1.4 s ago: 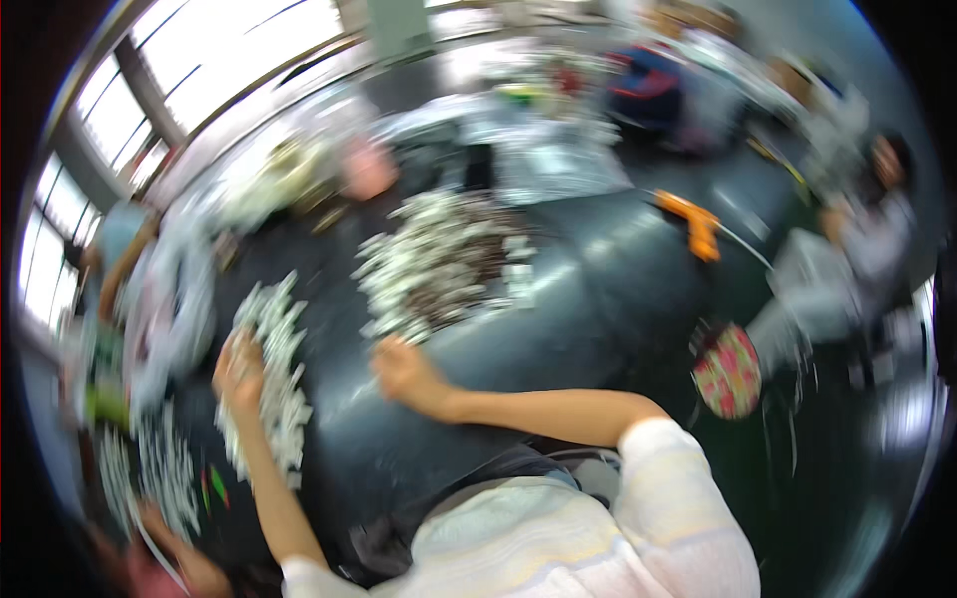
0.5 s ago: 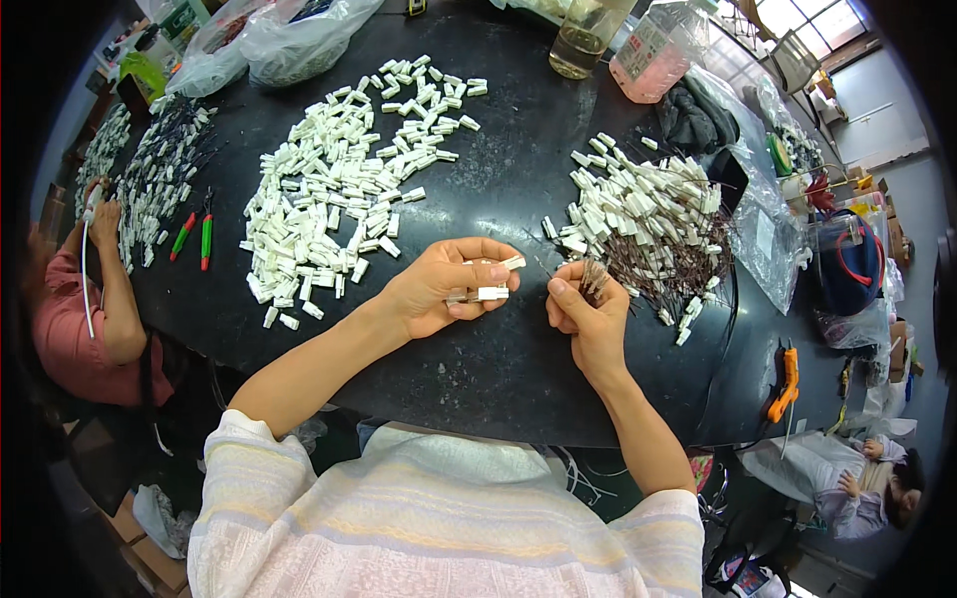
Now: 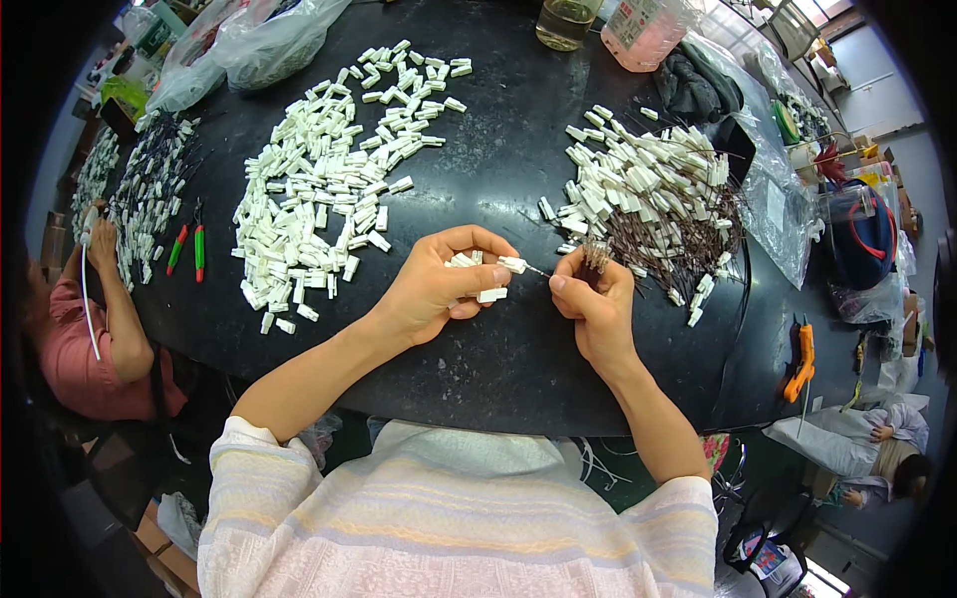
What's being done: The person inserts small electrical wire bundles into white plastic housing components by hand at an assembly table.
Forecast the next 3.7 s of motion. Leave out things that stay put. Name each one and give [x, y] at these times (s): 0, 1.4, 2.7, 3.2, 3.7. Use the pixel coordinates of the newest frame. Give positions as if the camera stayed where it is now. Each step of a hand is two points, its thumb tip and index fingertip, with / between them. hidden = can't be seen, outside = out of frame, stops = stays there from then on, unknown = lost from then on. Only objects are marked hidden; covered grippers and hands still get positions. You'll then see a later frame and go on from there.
bundle of brown wires: [595, 257] [604, 247] [565, 278] [575, 285] [568, 279]
handful of white plastic housings: [480, 272] [457, 273] [465, 263] [467, 256] [467, 266]
white plastic housing: [492, 295] [502, 365] hidden hidden hidden
right hand: [555, 280]/[562, 285] [568, 251]/[558, 257] [548, 284]/[527, 289] [543, 290]/[542, 295] [536, 290]/[537, 295]

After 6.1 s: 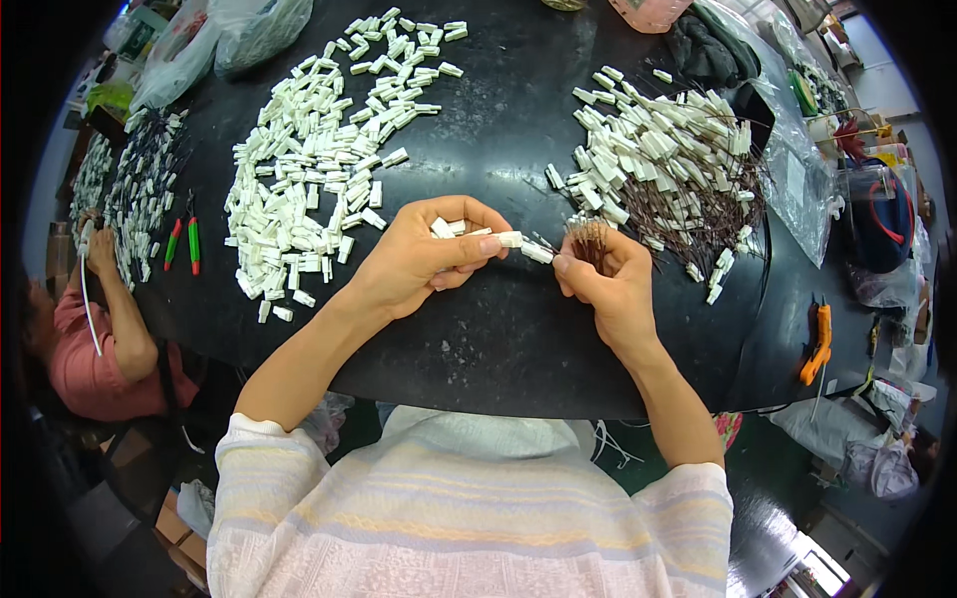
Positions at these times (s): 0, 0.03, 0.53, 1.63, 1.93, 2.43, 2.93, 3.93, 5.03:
bundle of brown wires: [589, 245] [588, 246] [586, 246] [581, 236] [571, 247] [568, 253] [568, 251] [587, 233] [556, 258]
handful of white plastic housings: [462, 230] [463, 231] [467, 244] [448, 241] [441, 228] [445, 231] [455, 241] [455, 232] [446, 238]
white plastic housing: hidden hidden hidden [440, 283] [475, 293] stops
left hand: [497, 243]/[505, 235] [498, 244]/[505, 236] [505, 258]/[508, 248] [482, 221]/[494, 223] [482, 214]/[489, 221] [492, 227]/[492, 234] [502, 244]/[503, 249] [472, 200]/[498, 203] [496, 227]/[479, 248]
right hand: [559, 260]/[564, 263] [558, 260]/[564, 264] [555, 262]/[561, 265] [567, 249]/[572, 250] [551, 265]/[550, 257] [547, 270]/[545, 265] [541, 266]/[545, 270] [568, 244]/[571, 245] [529, 272]/[538, 272]

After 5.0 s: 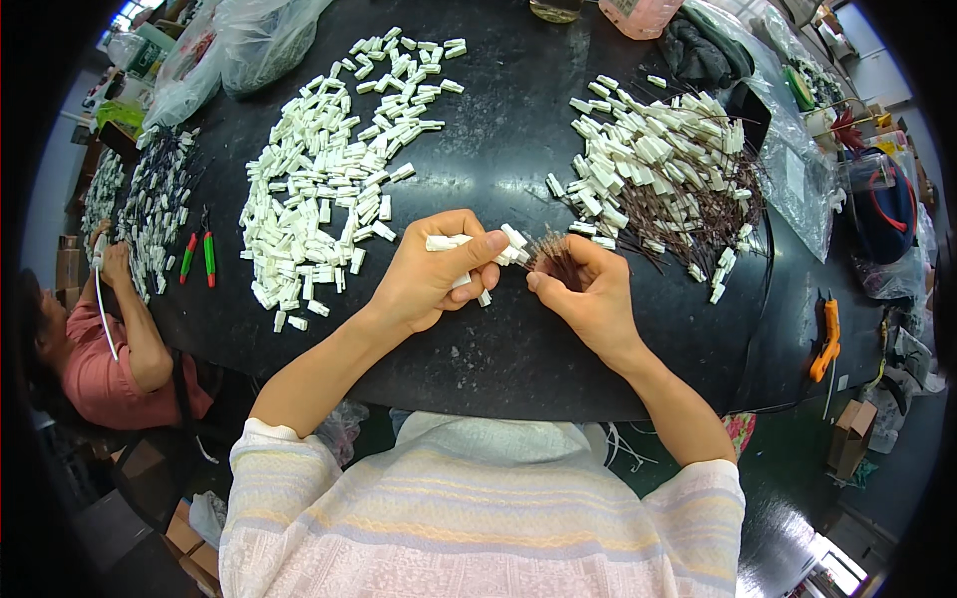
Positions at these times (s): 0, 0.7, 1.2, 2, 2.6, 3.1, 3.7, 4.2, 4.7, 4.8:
bundle of brown wires: [559, 263] [578, 233] [570, 239] [563, 257] [579, 246] [580, 250] [569, 255] [596, 223] [579, 242] [579, 242]
handful of white plastic housings: [452, 247] [448, 239] [457, 255] [462, 242] [463, 246] [462, 244] [470, 255] [471, 250] [454, 244] [457, 249]
left hand: [499, 235]/[484, 256] [460, 198]/[502, 214] [481, 220]/[501, 228] [497, 250]/[507, 238] [500, 253]/[509, 243] [500, 254]/[507, 241] [509, 259]/[519, 251] [480, 212]/[512, 218] [469, 203]/[504, 220] [480, 214]/[509, 223]
right hand: [533, 277]/[542, 277] [563, 247]/[554, 246] [564, 245]/[554, 245] [542, 270]/[553, 267] [554, 260]/[558, 263] [555, 263]/[561, 263] [543, 270]/[551, 270] [574, 239]/[581, 244] [553, 255]/[562, 258] [553, 255]/[562, 257]

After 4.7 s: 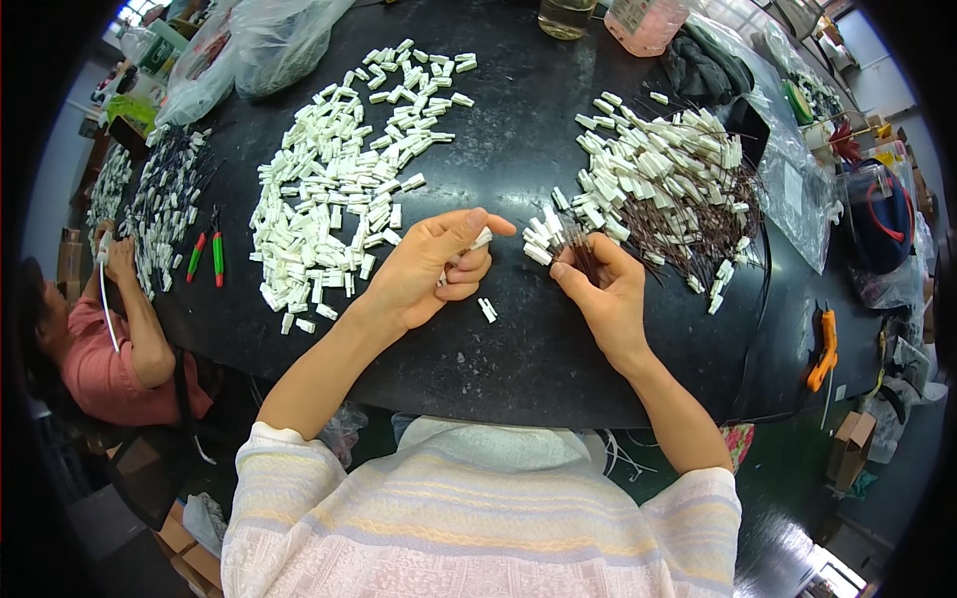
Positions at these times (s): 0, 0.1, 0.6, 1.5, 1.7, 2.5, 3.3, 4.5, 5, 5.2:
left hand: [479, 214]/[512, 232] [489, 225]/[516, 234] [494, 239]/[502, 250] [482, 217]/[519, 230] [486, 235]/[518, 230] [496, 247]/[509, 245] [501, 257]/[508, 256] [482, 231]/[505, 227] [501, 241]/[518, 229] [486, 230]/[502, 223]
right hand: [558, 266]/[567, 269] [558, 266]/[567, 268] [552, 276]/[561, 276] [570, 256]/[565, 255] [579, 247]/[571, 248] [559, 270]/[568, 269] [562, 276]/[568, 274] [579, 248]/[581, 246] [568, 266]/[575, 263] [567, 265]/[573, 261]

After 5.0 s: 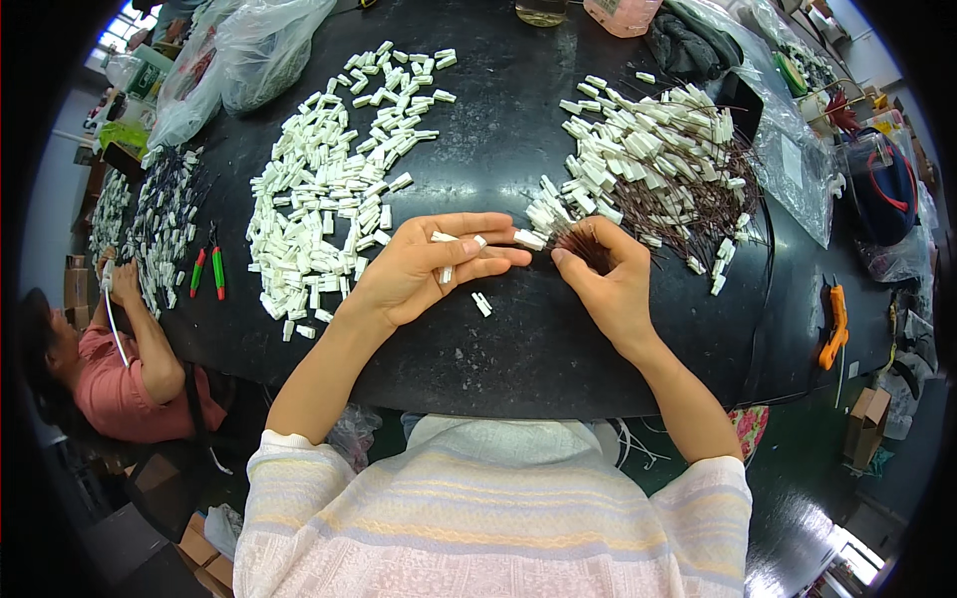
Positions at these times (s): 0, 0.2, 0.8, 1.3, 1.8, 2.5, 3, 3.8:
bundle of brown wires: [582, 247] [580, 244] [569, 257] [559, 261] [564, 256] [563, 252] [578, 234] [555, 264]
handful of white plastic housings: [450, 251] [445, 235] [451, 238] [463, 260] [467, 260] [464, 253] [473, 252] [480, 254]
left hand: [488, 234]/[507, 221] [473, 224]/[490, 216] [479, 234]/[500, 235] [498, 267]/[513, 257] [510, 267]/[524, 259] [502, 260]/[517, 249] [480, 226]/[502, 220] [484, 221]/[474, 240]
right hand: [561, 255]/[568, 251] [559, 254]/[565, 249] [547, 267]/[556, 259] [541, 275]/[546, 263] [545, 268]/[551, 257] [541, 265]/[544, 255] [564, 238]/[563, 240] [530, 277]/[540, 273]

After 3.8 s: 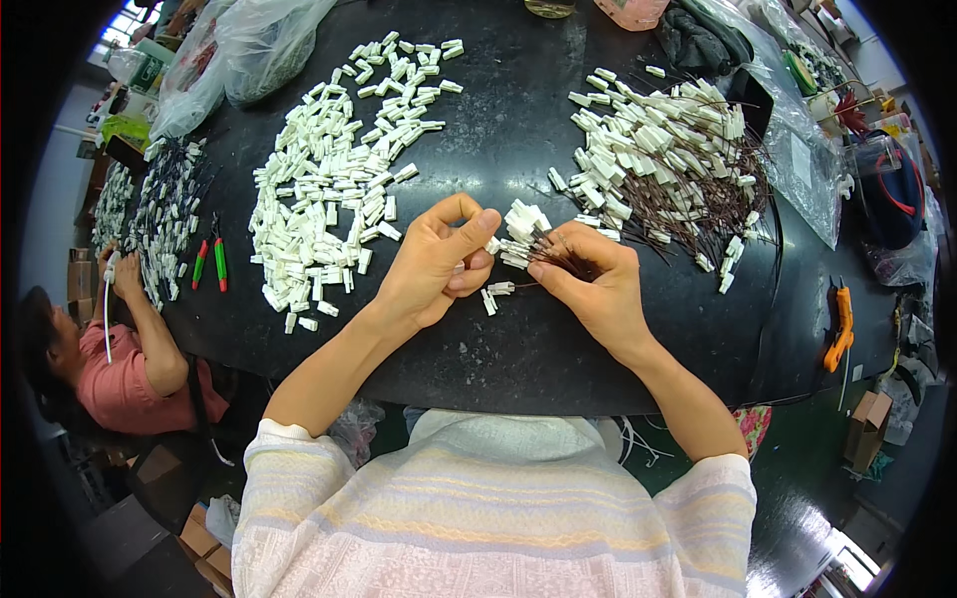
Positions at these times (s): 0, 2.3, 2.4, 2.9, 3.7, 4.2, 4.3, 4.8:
bundle of brown wires: [564, 259] [588, 246] [589, 245] [578, 256] [602, 231] [586, 255] [586, 259] [583, 252]
handful of white plastic housings: [487, 247] [504, 231] [497, 236] [498, 246] hidden hidden hidden hidden
white plastic housing: [489, 300] [489, 300] [489, 300] [489, 300] [489, 300] [487, 244] [491, 244] [507, 245]
left hand: [492, 214]/[482, 233] [494, 220]/[517, 229] [496, 225]/[516, 221] [487, 220]/[490, 238] [509, 290]/[505, 257] [490, 253]/[491, 240] [497, 253]/[501, 236] [510, 259]/[511, 236]
right hand: [538, 271]/[548, 268] [555, 260]/[561, 260] [557, 259]/[563, 259] [543, 267]/[555, 269] [573, 237]/[570, 240] [560, 251]/[547, 261] [557, 257]/[552, 264] [551, 264]/[558, 264]

